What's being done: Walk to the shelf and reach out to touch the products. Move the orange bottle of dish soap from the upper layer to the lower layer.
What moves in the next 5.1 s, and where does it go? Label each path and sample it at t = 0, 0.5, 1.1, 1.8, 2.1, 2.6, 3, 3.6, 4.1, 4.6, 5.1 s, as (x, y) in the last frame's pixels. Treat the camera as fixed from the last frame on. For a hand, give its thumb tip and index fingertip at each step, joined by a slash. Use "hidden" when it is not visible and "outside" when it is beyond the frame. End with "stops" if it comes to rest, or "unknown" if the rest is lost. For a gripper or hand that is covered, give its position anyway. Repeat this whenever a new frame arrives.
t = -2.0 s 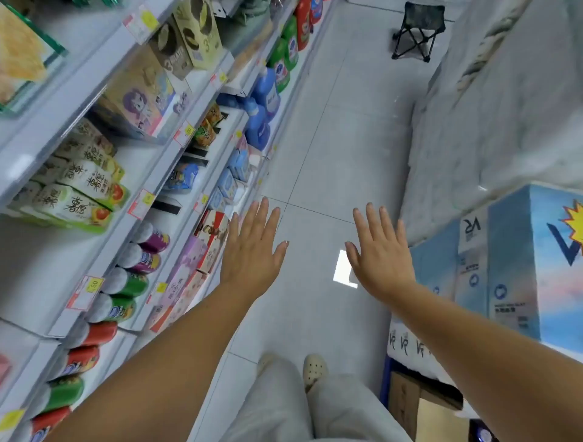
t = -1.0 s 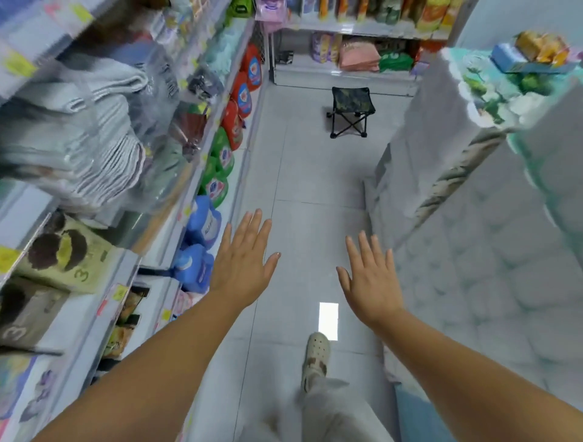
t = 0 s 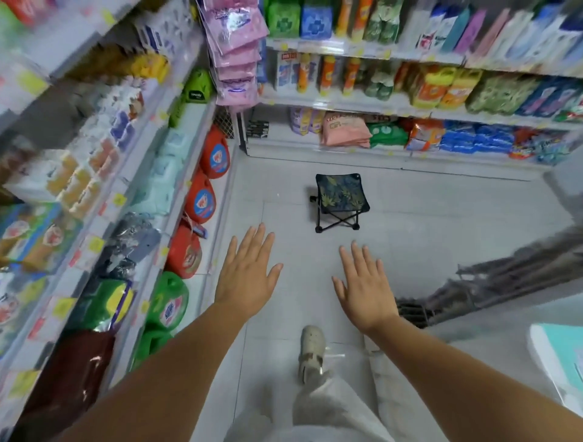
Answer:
orange dish soap bottle with red cap: (363, 16) (363, 16) (363, 16) (363, 16) (363, 16) (363, 16) (363, 16) (363, 16) (363, 16) (363, 12) (369, 40)
left hand: (278, 262)/(268, 232) (278, 141)/(271, 127) (285, 70)/(283, 64) (315, 23)/(314, 22) (331, 20)/(331, 14) (354, 33)/(348, 32) (347, 47)/(343, 40) (347, 51)/(343, 40) (348, 52)/(346, 39) (342, 51)/(340, 38) (340, 51)/(338, 39)
right hand: (338, 274)/(344, 245) (328, 144)/(332, 136) (321, 86)/(328, 87) (336, 37)/(343, 41) (351, 33)/(359, 34) (381, 37)/(382, 44) (372, 51)/(375, 45) (367, 55)/(373, 44) (368, 52)/(373, 44) (355, 15)/(371, 2) (358, 51)/(369, 38)

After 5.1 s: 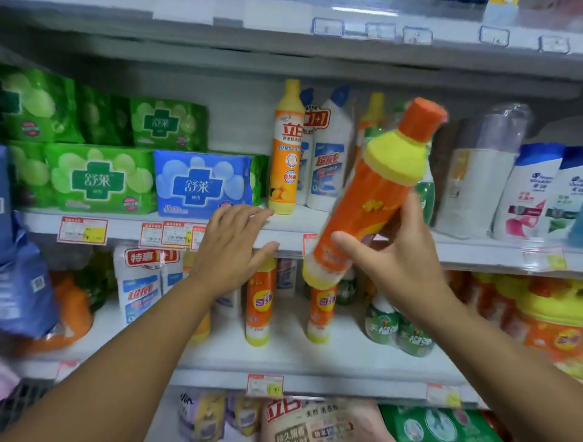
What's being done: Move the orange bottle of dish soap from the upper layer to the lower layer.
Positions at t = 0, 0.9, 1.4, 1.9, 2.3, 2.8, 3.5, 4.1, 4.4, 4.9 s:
orange dish soap bottle with red cap: (369, 199) (358, 310) stops
green spray cleaner twin pack: (421, 187) (421, 187) (421, 187) (377, 172) (407, 199) (261, 323) (240, 312) (245, 318) stops
orange dish soap bottle with yellow cap: (286, 150) (286, 150) (286, 150) (286, 150) (286, 150) (286, 150) (286, 150) (286, 150) (285, 149) (337, 150)
left hand: (274, 240)/(268, 210) (274, 240)/(265, 211) (276, 241)/(265, 213) (275, 241)/(268, 211) (258, 245)/(257, 208) (222, 246)/(220, 207) (214, 245)/(210, 205) (222, 242)/(211, 198) stops
right hand: (331, 237)/(369, 194) (341, 322)/(361, 299) (402, 183)/(446, 148) (374, 200)/(403, 173) (392, 248)/(428, 197) (259, 359)/(279, 315) (240, 341)/(262, 301) (295, 190)/(294, 182) (265, 159)/(291, 148) (298, 186)/(321, 156)

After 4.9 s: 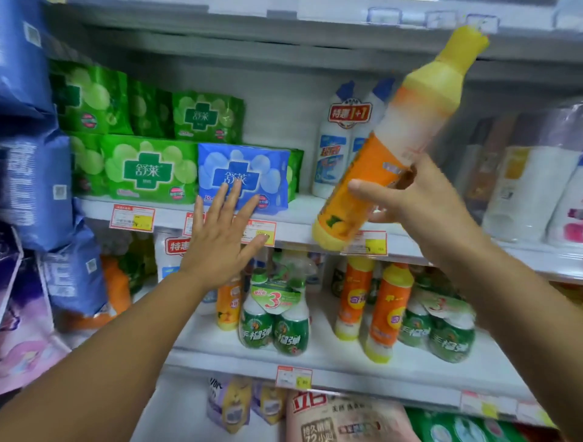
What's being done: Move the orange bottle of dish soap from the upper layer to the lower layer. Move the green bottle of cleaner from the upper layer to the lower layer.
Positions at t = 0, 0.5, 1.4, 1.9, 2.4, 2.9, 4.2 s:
orange dish soap bottle with yellow cap: (394, 146) (342, 304) (332, 298) stops
orange dish soap bottle with yellow cap: (409, 149) (409, 149) (409, 149) (409, 153) (468, 143) (377, 302) (358, 307)
left hand: (263, 233)/(255, 193) (265, 233)/(255, 195) (303, 235)/(301, 201) (308, 233)/(305, 202) (309, 232)/(305, 199) (308, 232)/(306, 199) (298, 231)/(290, 192)
right hand: (351, 182)/(374, 152) (325, 321)/(344, 300) (382, 266)/(397, 240) (391, 164)/(416, 156) (434, 154)/(440, 152) (350, 328)/(372, 303) (371, 164)/(399, 144)

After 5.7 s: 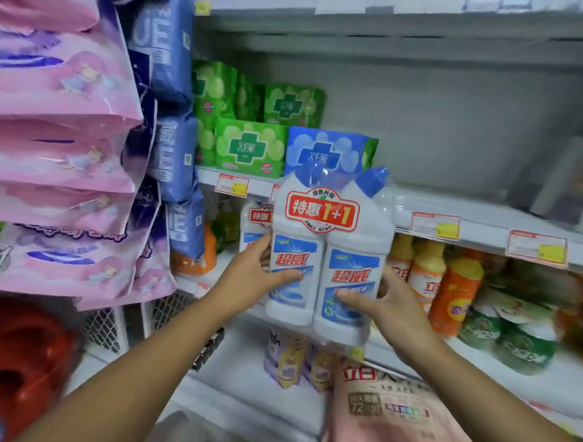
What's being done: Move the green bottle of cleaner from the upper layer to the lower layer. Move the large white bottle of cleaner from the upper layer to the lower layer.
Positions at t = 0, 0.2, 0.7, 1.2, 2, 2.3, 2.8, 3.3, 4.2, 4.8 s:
white toilet cleaner twin pack: (328, 255) (276, 253) (250, 247) (252, 246) (257, 258) stops
green spray cleaner twin pack: (512, 326) (512, 326) (512, 326) (512, 326) (512, 326) (512, 326) (487, 307) (469, 297) (453, 288) (453, 288)
left hand: (301, 275)/(294, 239) (255, 277)/(250, 250) (235, 262)/(230, 242) (239, 260)/(234, 243) (346, 297)/(344, 268) (424, 333)/(426, 307) (421, 334)/(416, 313) (412, 337)/(403, 312) (489, 380)/(483, 365) (486, 376)/(479, 363)
right hand: (339, 297)/(345, 271) (285, 292)/(297, 269) (257, 273)/(269, 255) (259, 270)/(271, 258) (422, 308)/(425, 300) (513, 344)/(533, 340) (481, 333)/(511, 310) (468, 335)/(470, 308) (553, 344)/(570, 334) (512, 319)/(535, 321)

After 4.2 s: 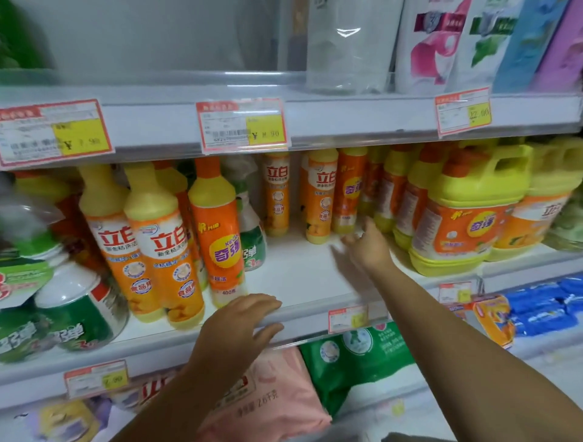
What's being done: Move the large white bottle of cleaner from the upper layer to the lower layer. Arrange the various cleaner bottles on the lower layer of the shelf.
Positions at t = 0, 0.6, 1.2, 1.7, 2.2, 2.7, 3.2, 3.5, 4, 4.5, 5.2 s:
orange dish soap bottle with red cap: (219, 235) (219, 235) (217, 235) (277, 230) (365, 200) (362, 194) stops
orange dish soap bottle with yellow cap: (164, 248) (164, 248) (164, 248) (164, 248) (164, 248) (164, 248) (164, 248) (170, 239) (332, 215) (335, 205) (332, 201)
left hand: (281, 321)/(281, 300) (276, 318)/(277, 299) (247, 330)/(253, 310) (182, 342)/(184, 319) (188, 341)/(186, 333) (187, 343)/(184, 335) (183, 345)/(180, 331) (166, 347)/(167, 330) (225, 331)/(226, 311) (234, 323)/(233, 311) (228, 328)/(227, 317)
right hand: (344, 235)/(357, 218) (313, 224)/(332, 215) (245, 269)/(242, 244) (263, 269)/(277, 239) (346, 232)/(370, 210) (345, 226)/(366, 207) (239, 265)/(246, 241) (151, 298)/(180, 252) (307, 253)/(331, 229) (310, 240)/(336, 223) (321, 240)/(344, 230)

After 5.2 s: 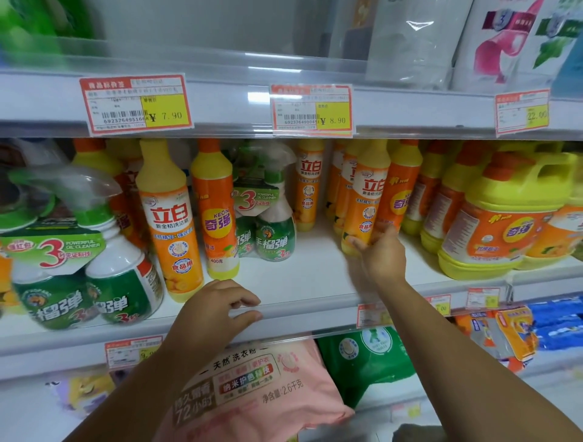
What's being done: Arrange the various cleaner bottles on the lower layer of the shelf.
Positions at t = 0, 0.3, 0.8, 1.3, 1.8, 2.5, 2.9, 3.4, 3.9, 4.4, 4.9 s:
orange dish soap bottle with yellow cap: (169, 223) (169, 223) (169, 223) (169, 223) (169, 223) (169, 223) (169, 223) (169, 223) (182, 217) (358, 216) (375, 209)
orange dish soap bottle with red cap: (216, 211) (216, 211) (216, 211) (223, 207) (372, 215) (415, 207) stops
left hand: (261, 313)/(261, 303) (230, 316)/(231, 304) (186, 340)/(195, 307) (195, 328)/(199, 296) (270, 317)/(274, 293) (280, 311)/(284, 295) (273, 314)/(276, 295) (203, 319)/(207, 298) (173, 329)/(182, 304) (257, 315)/(260, 294) (257, 315)/(260, 295)
right hand: (351, 235)/(374, 228) (306, 236)/(321, 233) (162, 246)/(192, 244) (206, 254)/(230, 223) (347, 259)/(365, 238) (381, 253)/(404, 232) (385, 254)/(410, 232) (249, 262)/(259, 244) (167, 275)/(193, 240) (333, 265)/(356, 242) (350, 250)/(377, 235)

